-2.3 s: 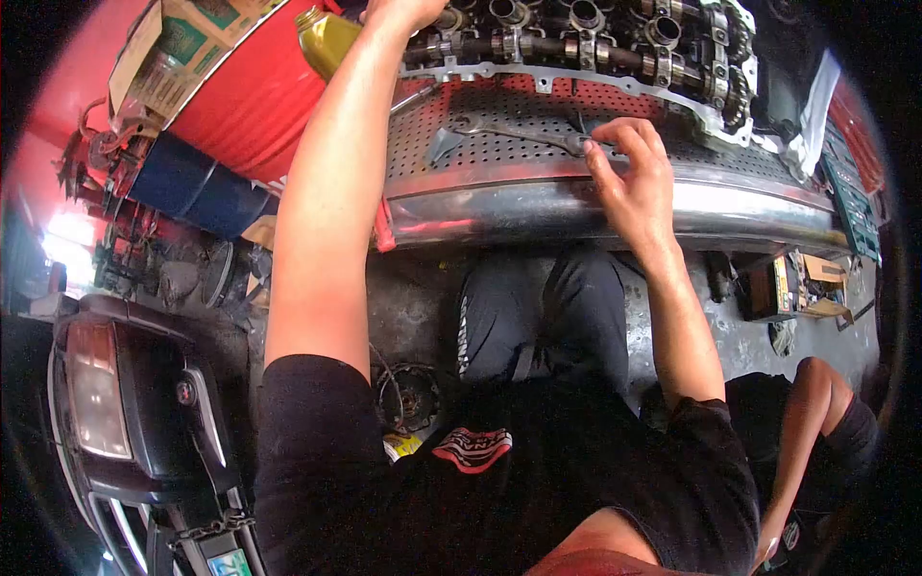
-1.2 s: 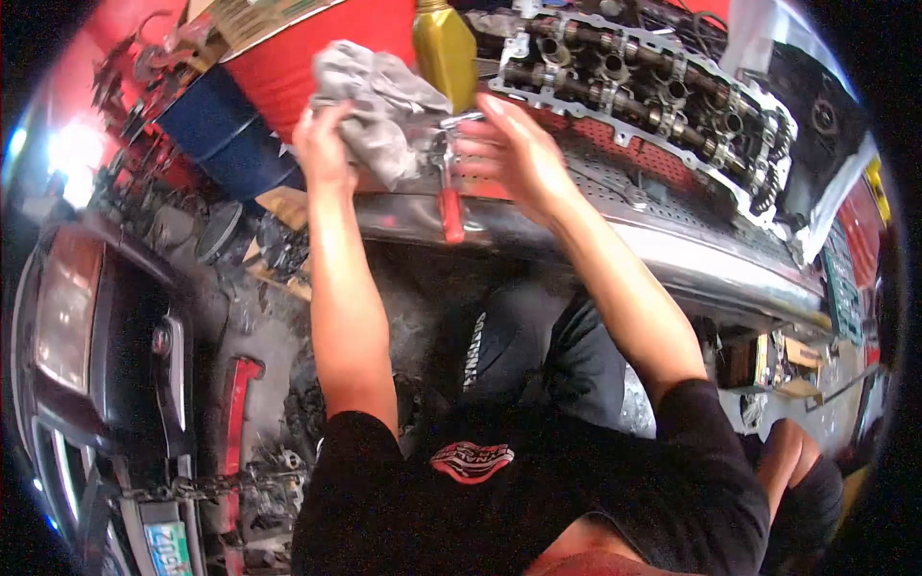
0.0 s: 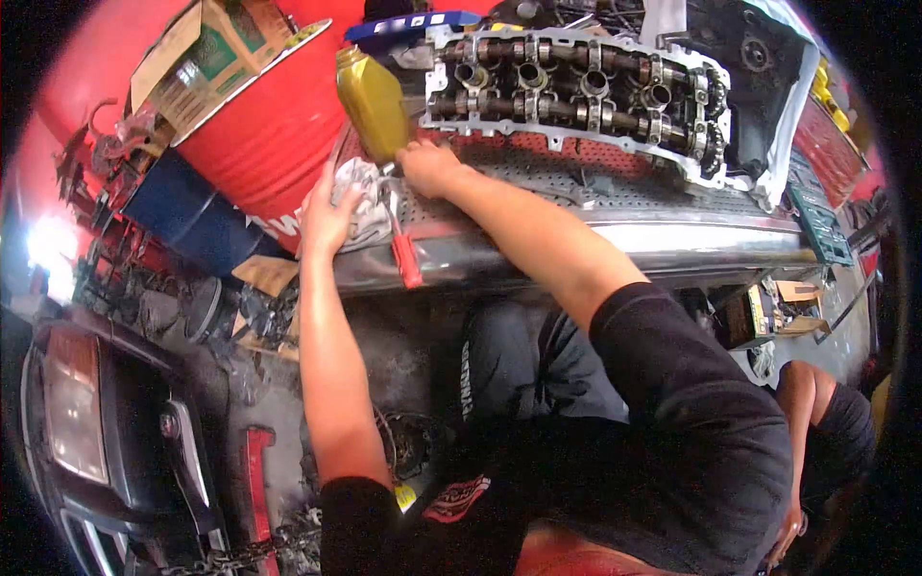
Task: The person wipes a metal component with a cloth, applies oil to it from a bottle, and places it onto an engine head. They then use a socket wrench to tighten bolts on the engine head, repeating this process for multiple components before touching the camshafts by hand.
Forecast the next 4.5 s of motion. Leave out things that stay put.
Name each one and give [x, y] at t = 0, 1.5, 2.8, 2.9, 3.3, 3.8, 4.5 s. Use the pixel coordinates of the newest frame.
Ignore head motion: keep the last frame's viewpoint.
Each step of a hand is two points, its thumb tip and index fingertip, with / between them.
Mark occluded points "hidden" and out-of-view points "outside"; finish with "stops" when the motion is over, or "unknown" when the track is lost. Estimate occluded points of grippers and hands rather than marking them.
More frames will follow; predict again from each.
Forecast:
metal socket extension bar: [393, 166] [333, 68] [311, 68] [311, 61] [310, 59] [315, 58] [296, 62]
left hand: [352, 182]/[329, 165] [448, 23]/[429, 43] [412, 26]/[400, 31] [438, 27]/[428, 23] [427, 29]/[422, 23] [447, 34]/[439, 22] [420, 28]/[409, 20]
right hand: [413, 168]/[406, 159] [441, 57]/[447, 45] [439, 47]/[438, 37] [440, 44]/[437, 36] [439, 47]/[434, 38] [442, 49]/[439, 42] [419, 62]/[417, 46]

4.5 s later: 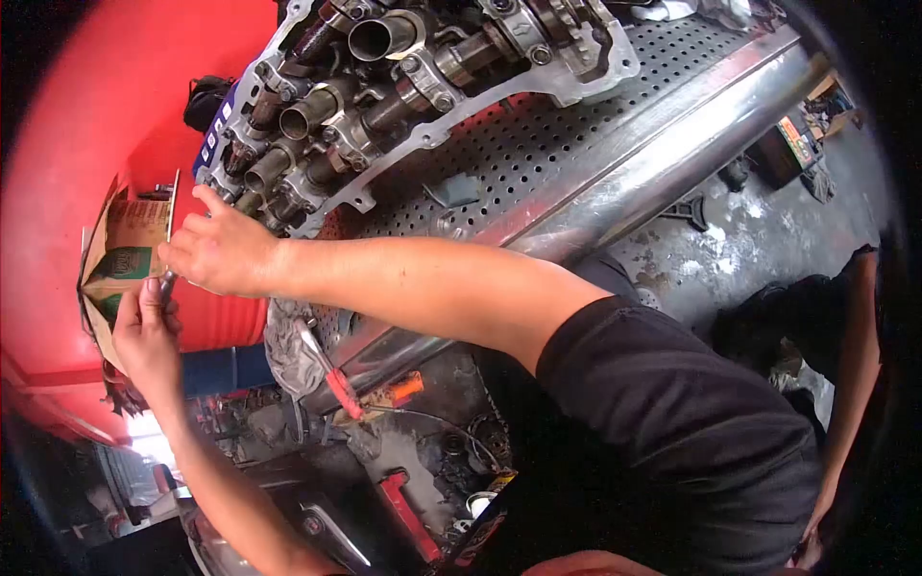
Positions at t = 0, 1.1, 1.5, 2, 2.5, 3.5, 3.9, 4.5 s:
metal socket extension bar: [169, 279] [172, 284] [174, 264] [153, 287] [153, 273] [137, 253] stops
left hand: [155, 282]/[148, 275] [163, 271]/[160, 271] [168, 272]/[164, 264] [161, 279]/[157, 276] [161, 271]/[148, 258] [124, 259]/[125, 253] [130, 256]/[125, 247] [132, 265]/[126, 246]
right hand: [197, 263]/[186, 246] [189, 275]/[170, 252] [187, 276]/[178, 253] [170, 282]/[152, 267] [163, 265]/[139, 240] [156, 251]/[155, 241] [159, 254]/[156, 245] [156, 249]/[147, 234]

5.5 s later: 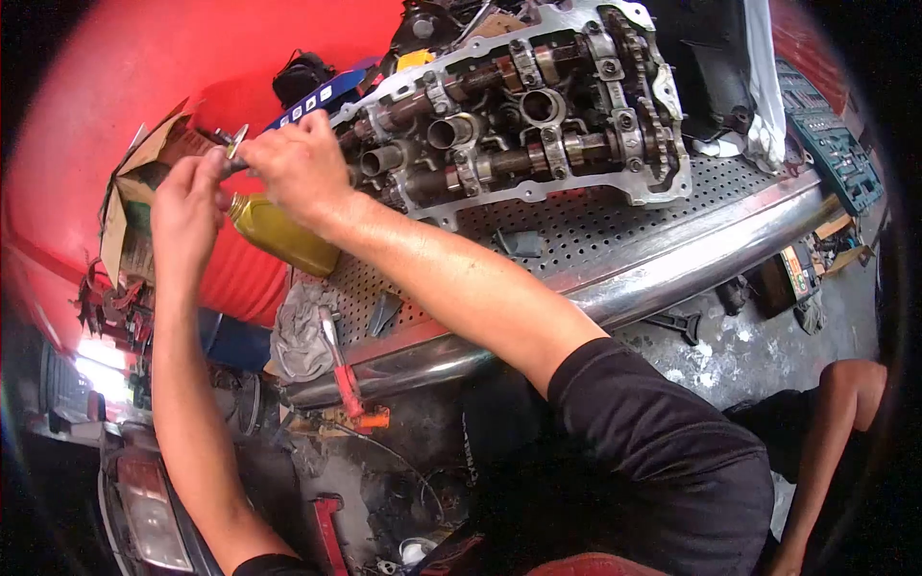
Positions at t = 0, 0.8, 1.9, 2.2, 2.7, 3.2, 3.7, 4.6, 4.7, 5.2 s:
red-handled ratchet wrench: [341, 366] [341, 366] [341, 366] [341, 366] [331, 371] [269, 384] [284, 412] [290, 388] [296, 387] [309, 421]
metal socket extension bar: [239, 164] [242, 163] [246, 170] [255, 184] [248, 266] [309, 315] [289, 345] [325, 338] [326, 336] [305, 325]
left hand: [219, 163]/[222, 170] [222, 161]/[221, 157] [249, 175]/[242, 164] [237, 187]/[236, 167] [335, 325]/[325, 318] [287, 348]/[247, 314] [291, 379]/[275, 363] [319, 377]/[295, 376] [318, 374]/[299, 374] [318, 376]/[304, 380]
right hand: [261, 171]/[245, 146] [258, 175]/[249, 158] [271, 182]/[247, 158] [265, 175]/[249, 161] [248, 279]/[256, 256] [306, 329]/[312, 302] [292, 361]/[290, 334] [333, 360]/[319, 331] [339, 354]/[317, 329] [333, 326]/[293, 319]

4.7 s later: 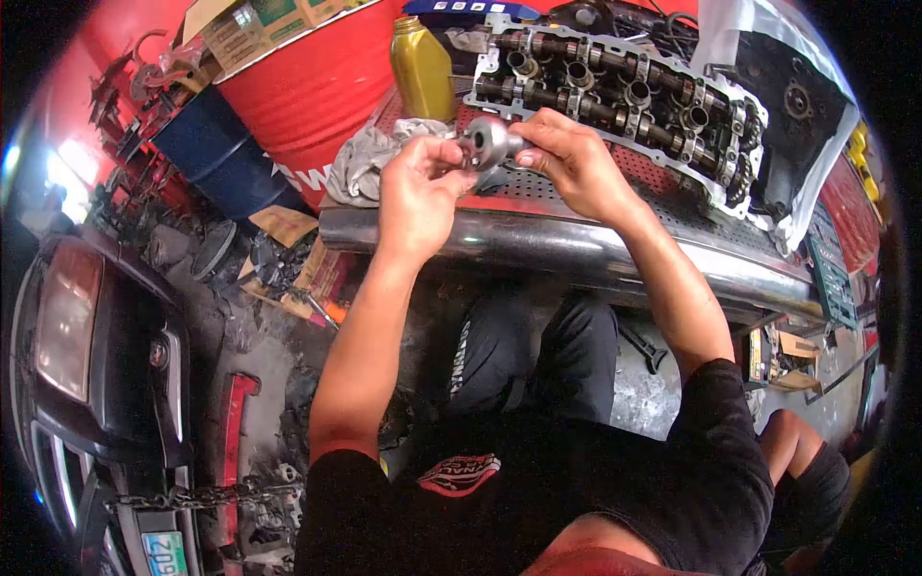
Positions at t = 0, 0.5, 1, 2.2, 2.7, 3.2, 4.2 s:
red-handled ratchet wrench: [481, 158] [482, 191] [482, 226] [493, 269] [433, 160] [462, 80] [504, 46]
metal socket extension bar: [521, 141] [520, 120] [505, 149] [512, 173] [446, 140] [461, 19] [519, 32]
left hand: [473, 172]/[459, 160] [491, 167]/[471, 164] [458, 180]/[449, 144] [488, 209]/[493, 119] [435, 145]/[435, 117] [473, 43]/[459, 13] [478, 28]/outside
right hand: [523, 161]/[514, 132] [538, 137]/[524, 107] [507, 173]/[496, 136] [503, 199]/[478, 152] [456, 135]/[460, 116] [447, 15]/[455, 2] [463, 78]/[509, 47]

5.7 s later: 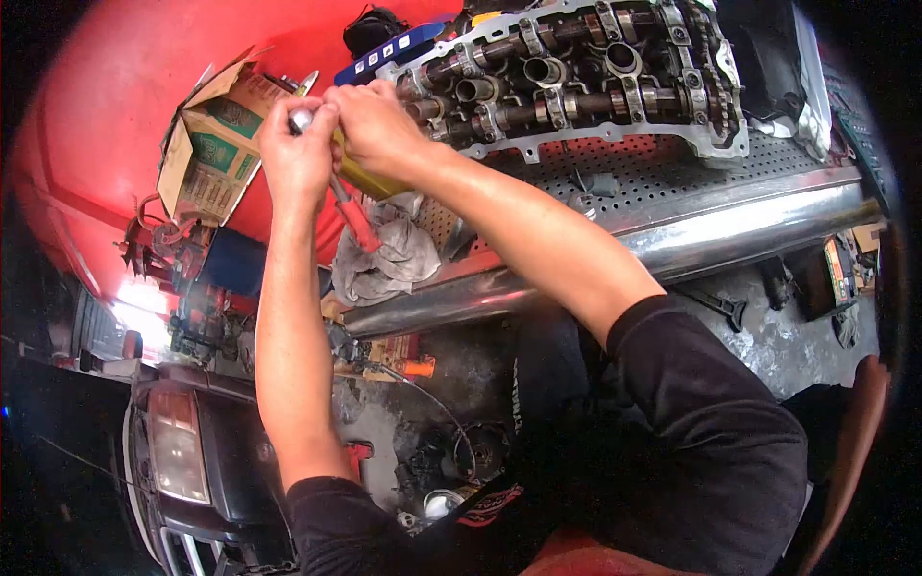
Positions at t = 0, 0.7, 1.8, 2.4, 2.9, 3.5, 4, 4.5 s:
red-handled ratchet wrench: [340, 194] [331, 170] [323, 153] [356, 157] [352, 159] [353, 161] [359, 292] [395, 286]
metal socket extension bar: [334, 111] [337, 82] [372, 76] [374, 78] [375, 75] [372, 78] [356, 215] [367, 217]
left hand: [333, 101]/[322, 108] [349, 75]/[321, 75] [329, 95]/[317, 78] [352, 76]/[340, 83] [328, 78]/[332, 77] [330, 80]/[332, 78] [323, 242]/[325, 237] [369, 238]/[365, 234]
right hand: [337, 134]/[328, 107] [338, 106]/[316, 89] [328, 182]/[339, 141] [356, 178]/[364, 171] [329, 192]/[338, 177] [328, 179]/[345, 148] outside outside/[721, 11]

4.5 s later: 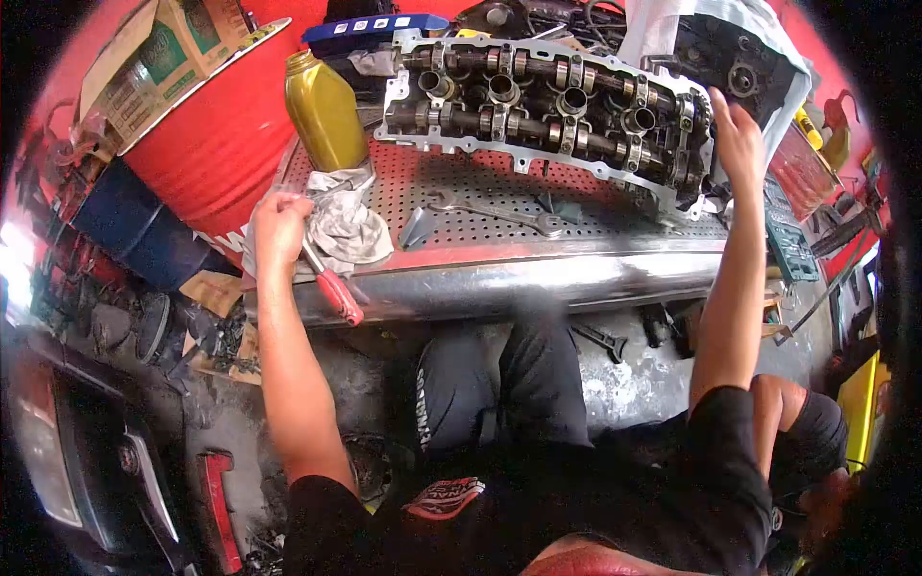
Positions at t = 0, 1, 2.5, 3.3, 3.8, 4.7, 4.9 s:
metal socket extension bar: [326, 175] [337, 188] stops
right hand: [714, 93]/[723, 121] [700, 101]/[708, 111] [708, 136]/[719, 87] [692, 88]/[704, 94] [698, 90]/[705, 98] [669, 115]/[672, 95] [668, 112]/[665, 95]

